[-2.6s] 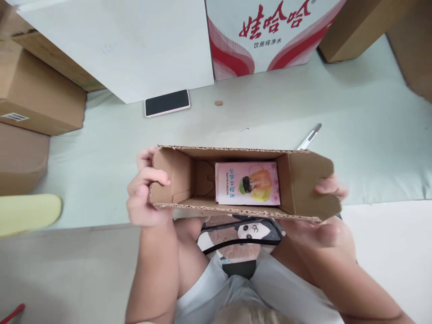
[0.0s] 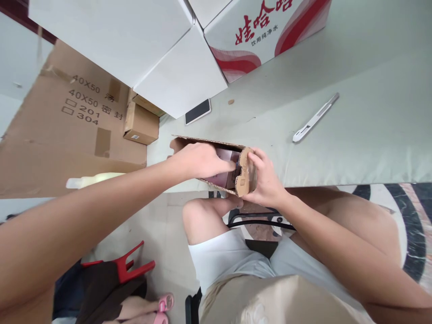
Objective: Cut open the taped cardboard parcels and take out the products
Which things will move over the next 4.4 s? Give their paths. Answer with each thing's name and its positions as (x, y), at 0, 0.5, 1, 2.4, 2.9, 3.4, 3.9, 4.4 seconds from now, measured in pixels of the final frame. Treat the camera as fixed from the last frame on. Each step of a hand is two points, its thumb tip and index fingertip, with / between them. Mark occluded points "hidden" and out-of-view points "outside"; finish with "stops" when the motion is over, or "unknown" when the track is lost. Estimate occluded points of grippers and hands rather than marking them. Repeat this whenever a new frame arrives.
narrow brown cardboard parcel: (216, 167) (248, 139) (275, 88) (275, 88) (275, 88) (275, 88) (275, 88) (281, 86)
pink product box: (223, 167) (208, 187) (196, 204) (173, 93) hidden (366, 4) outside outside
right hand: (235, 191)/(247, 153) (247, 168)/(271, 129) (282, 149)/(321, 107) (176, 113)/(187, 94) unknown

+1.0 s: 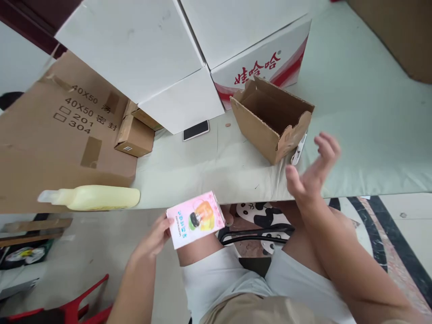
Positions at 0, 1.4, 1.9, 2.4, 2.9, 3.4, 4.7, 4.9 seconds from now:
narrow brown cardboard parcel: (270, 120) (270, 120) (270, 120) (270, 120) (270, 120) (273, 119) (329, 52) (320, 48)
pink product box: (196, 219) (187, 116) outside (321, 76) (302, 60) (271, 66) hidden hidden
left hand: (177, 216)/(180, 214) (161, 125)/(176, 118) (216, 159)/(215, 166) (218, 149)/(217, 160) (207, 146)/(208, 158) (195, 156)/(198, 165) (191, 147)/(197, 159) (190, 147)/(197, 159)
right hand: (278, 167)/(304, 139) (191, 133)/(198, 118) outside (342, 68)/(341, 72) (324, 56)/(314, 65) (297, 139)/(300, 136) (367, 43)/(355, 50) (360, 33)/(339, 50)

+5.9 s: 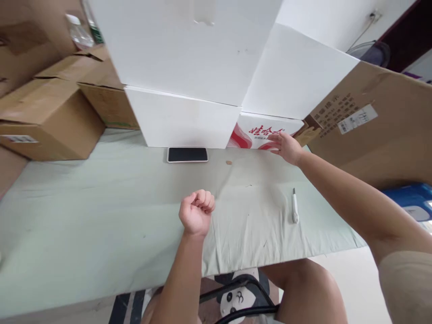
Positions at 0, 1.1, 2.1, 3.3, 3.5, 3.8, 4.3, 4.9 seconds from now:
white utility knife: (295, 206) (295, 206) (295, 206) (295, 195) (298, 193) (345, 201) (325, 240) (321, 240)
brown cardboard parcel with barcode label: (51, 121) (70, 124) (226, 197) (236, 206) (241, 207) (256, 212) (272, 219) (273, 220)
left hand: (200, 192)/(194, 208) (92, 227)/(111, 243) (192, 202)/(190, 179) (237, 217)/(214, 207) (236, 216)/(216, 206) (241, 218)/(223, 207) (255, 237)/(241, 215) (255, 238)/(242, 216)
right hand: (277, 132)/(268, 138) (52, 152)/(49, 132) (261, 207)/(253, 186) (297, 191)/(296, 181) (303, 193)/(303, 183) (331, 185)/(321, 187) (284, 234)/(282, 235) (282, 230)/(280, 236)

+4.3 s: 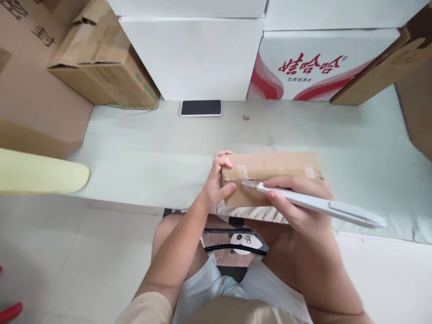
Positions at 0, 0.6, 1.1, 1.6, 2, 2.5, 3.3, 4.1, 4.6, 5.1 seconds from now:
white utility knife: (314, 203) (310, 203) (399, 193) (293, 171) (303, 154) stops
brown cardboard parcel with barcode label: (271, 178) (271, 179) (273, 177) (239, 175) (244, 176) (247, 182) (256, 192) (254, 187) (305, 151) (333, 149)
yellow snack box: hidden hidden hidden hidden hidden (248, 195) (270, 198) (253, 150) (204, 236) (225, 288)
left hand: (235, 188)/(230, 167) (236, 189)/(230, 168) (225, 184)/(226, 162) (201, 158)/(190, 148) (202, 162)/(197, 170) (167, 171)/(196, 187) (262, 207)/(268, 208) (263, 190)/(247, 142) (199, 253)/(192, 236) (220, 280)/(224, 240)
right hand: (262, 189)/(261, 190) (263, 185)/(259, 190) (375, 159)/(373, 167) (279, 164)/(281, 153) (292, 164)/(289, 160) unknown

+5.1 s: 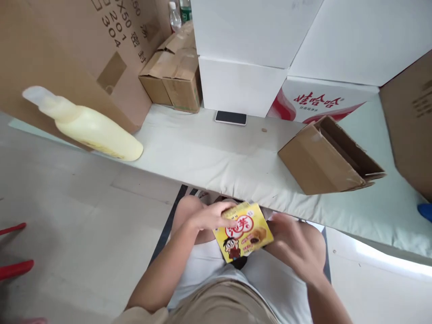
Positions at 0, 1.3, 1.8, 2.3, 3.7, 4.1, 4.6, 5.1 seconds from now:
brown cardboard parcel with barcode label: (329, 157) (329, 157) (329, 157) (329, 157) (398, 133) (374, 99) stops
yellow snack box: (242, 231) (406, 146) (366, 141) (354, 118) (352, 118) hidden hidden hidden
left hand: (239, 226)/(240, 210) (239, 159)/(239, 156) (234, 168)/(235, 162) (234, 170)/(235, 163) (235, 169)/(236, 162) (235, 170)/(236, 163) (238, 175)/(239, 167) (190, 90)/(166, 72)
right hand: (268, 244)/(268, 220) (413, 152)/outside (357, 144)/(367, 147) (366, 128)/(363, 124) outside/(396, 155) (383, 112)/(358, 123) (250, 172)/(247, 173) (245, 174)/(244, 176)

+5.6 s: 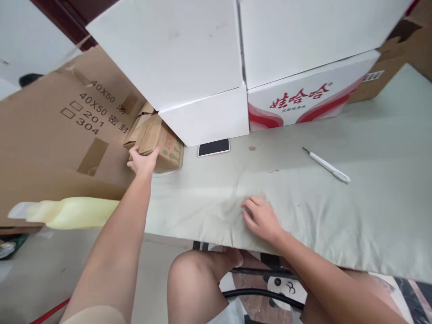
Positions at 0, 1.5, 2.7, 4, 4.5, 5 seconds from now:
white utility knife: (327, 166) (393, 180) (280, 235) (376, 229) outside outside
brown cardboard parcel with green print: (157, 144) hidden (281, 217) (280, 211) stops
right hand: (243, 209)/(240, 209) (376, 208)/(374, 168) (241, 227)/(238, 232) (316, 216)/(318, 230) (388, 211)/(403, 215) (356, 203)/(374, 208)

